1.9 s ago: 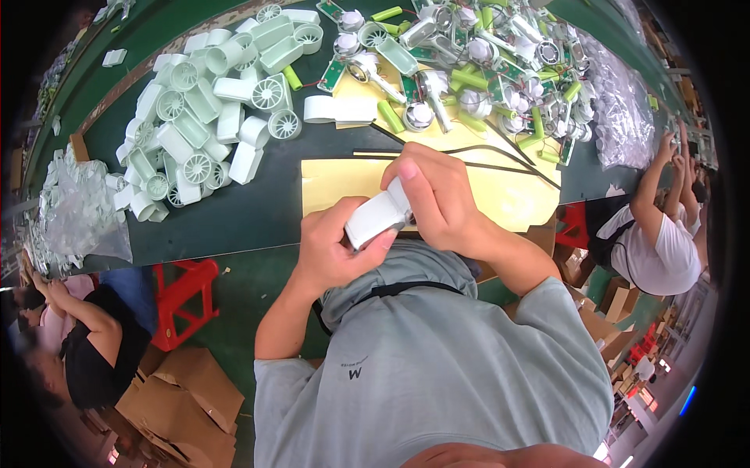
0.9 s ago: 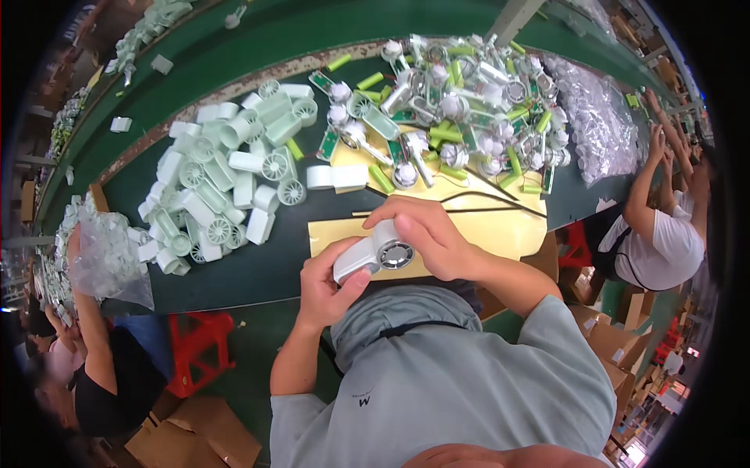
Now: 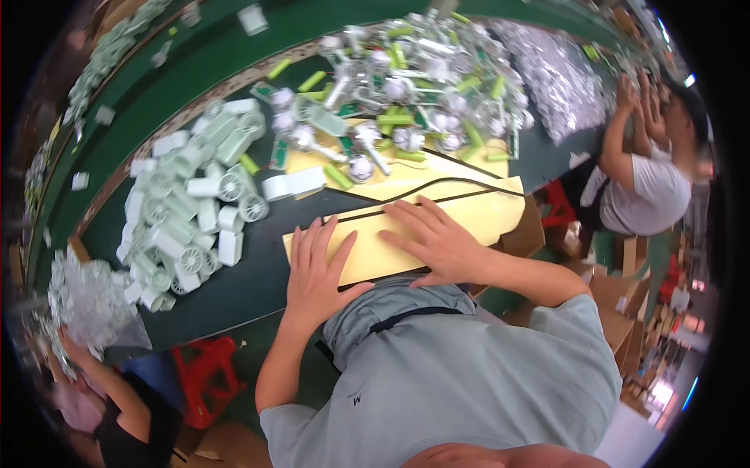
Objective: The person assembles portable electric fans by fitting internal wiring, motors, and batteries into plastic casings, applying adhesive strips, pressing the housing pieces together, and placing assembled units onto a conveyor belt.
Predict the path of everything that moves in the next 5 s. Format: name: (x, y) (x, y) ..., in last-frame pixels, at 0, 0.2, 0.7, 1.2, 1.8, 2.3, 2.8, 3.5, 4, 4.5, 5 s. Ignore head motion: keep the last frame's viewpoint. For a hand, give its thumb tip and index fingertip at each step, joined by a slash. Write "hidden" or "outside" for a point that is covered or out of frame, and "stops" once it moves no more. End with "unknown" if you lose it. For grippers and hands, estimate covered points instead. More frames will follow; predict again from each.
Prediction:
yellow backing sheet with black strips: (393, 238) (413, 246) (499, 227) (496, 226) hidden hidden hidden hidden hidden hidden hidden
yellow backing sheet: (404, 173) (404, 173) (404, 173) (404, 173) (440, 191) (535, 150) (512, 223) hidden hidden hidden hidden
yellow backing sheet: (475, 153) (475, 153) (475, 153) (475, 153) (475, 153) (475, 153) (475, 153) (465, 180) (516, 93) (574, 222) (496, 245)
left hand: (368, 283)/(354, 234) (384, 292)/(379, 242) (388, 242)/(399, 215) (398, 231)/(411, 208) (417, 212)/(428, 189) (392, 187)/(406, 166) (414, 185)/(423, 164) (436, 198)/(450, 168) (414, 162)/(428, 108) (427, 200)/(442, 174) (456, 416)/(517, 341)
right hand: (410, 275)/(384, 233) (429, 264)/(411, 240) (509, 244)/(509, 237) (507, 237)/(513, 233) (501, 206)/(489, 199) (641, 164)/(627, 135) (514, 260)/(510, 270) (517, 171)/(503, 164) (595, 83)/(584, 72) (569, 260)/(562, 259) (489, 259)/(492, 264)

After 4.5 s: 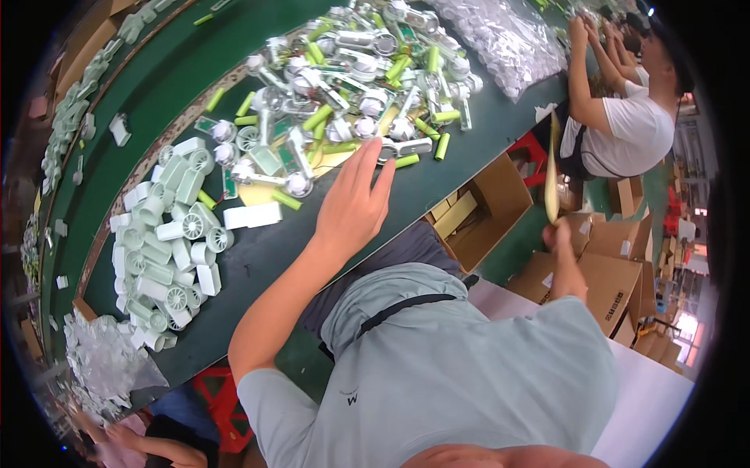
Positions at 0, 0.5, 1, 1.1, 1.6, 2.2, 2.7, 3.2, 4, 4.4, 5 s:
yellow backing sheet: (552, 170) (478, 211) hidden hidden hidden hidden hidden hidden hidden hidden hidden
black foam adhesive sheet: hidden hidden hidden hidden hidden hidden hidden hidden (296, 280) (284, 273) (280, 282)
left hand: (378, 192)/(385, 163) (344, 447)/(448, 352) outside outside outside (299, 378)/(294, 368) (338, 244)/(335, 234) (326, 248)/(319, 235) (330, 230)/(314, 214) (314, 226)/(314, 233) (307, 234)/(310, 238)
right hand: (556, 209)/(549, 210) (474, 227)/(478, 230) (514, 159)/(517, 153) (527, 130)/(530, 122) (387, 75)/(376, 57) unknown

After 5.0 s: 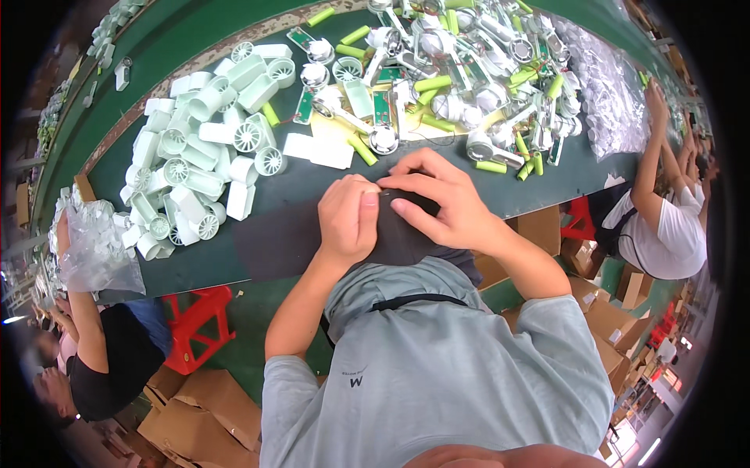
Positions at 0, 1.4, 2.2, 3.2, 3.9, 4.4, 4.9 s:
mint plastic fan casing: (318, 150) (324, 194) (319, 167) (341, 176) (372, 217) (350, 184) (335, 184)
fan motor and circuit assembly with battery: hidden hidden outside (404, 155) (376, 185) (425, 181) (400, 251)
left hand: (378, 189)/(377, 194) (336, 186)/(306, 161) (308, 171)/(327, 155) (348, 188)/(330, 153) (377, 214)/(382, 183) (336, 186)/(350, 159) (346, 198)/(352, 179)
right hand: (403, 205)/(393, 182) (323, 35)/(312, 18) outside (397, 173)/(388, 132) (384, 198)/(389, 131) (395, 195)/(408, 152) (378, 266)/(411, 229)

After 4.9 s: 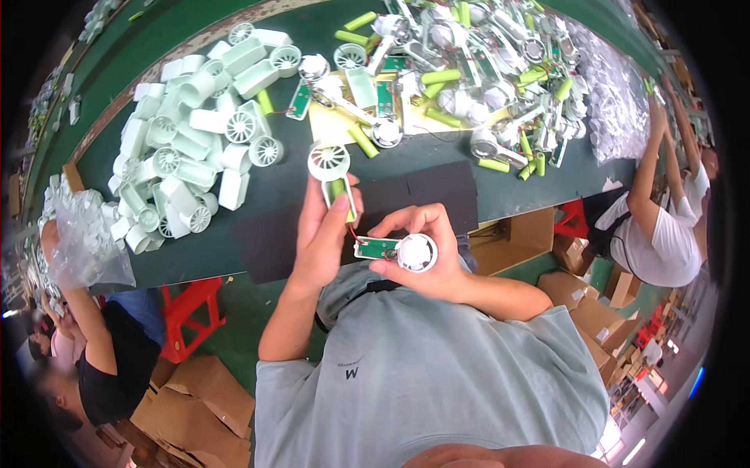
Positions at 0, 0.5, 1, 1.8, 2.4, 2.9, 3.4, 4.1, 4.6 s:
mint plastic fan casing: (333, 179) (348, 181) (352, 189) (356, 186) (358, 187) (363, 182) (365, 184) (353, 195) (374, 216)
fan motor and circuit assembly with battery: (398, 250) (412, 255) (351, 262) (352, 258) (352, 260) (352, 258) (353, 258) (351, 254) (370, 266)
small black foam pad: hidden hidden hidden (417, 176) (410, 180) (364, 191) (353, 206) (347, 200) (372, 219)
left hand: (344, 194)/(350, 174) (356, 201)/(338, 154) (352, 205)/(341, 153) (352, 200)/(347, 157) (352, 202)/(349, 158) (356, 205)/(358, 160) (355, 214)/(369, 163) (354, 201)/(369, 165) (367, 223)/(391, 196)
right hand: (375, 265)/(410, 228) (384, 271)/(425, 237) (417, 206)/(407, 185) (440, 193)/(428, 180) (427, 203)/(407, 182) (397, 211)/(375, 192) (390, 214)/(374, 206) (374, 202)/(381, 192) (395, 227)/(391, 219)

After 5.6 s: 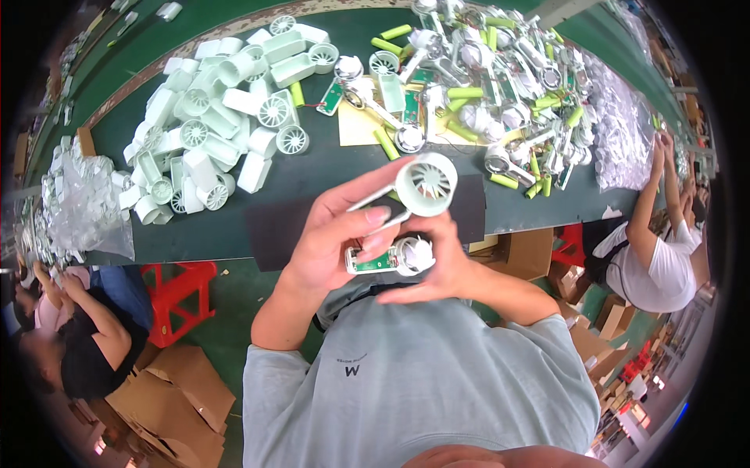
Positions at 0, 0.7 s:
fan motor and circuit assembly with battery: (393, 257) (411, 189)
left hand: (377, 212)/(408, 164) (365, 187)/(396, 185)
right hand: (388, 287)/(409, 221) (415, 191)/(423, 162)

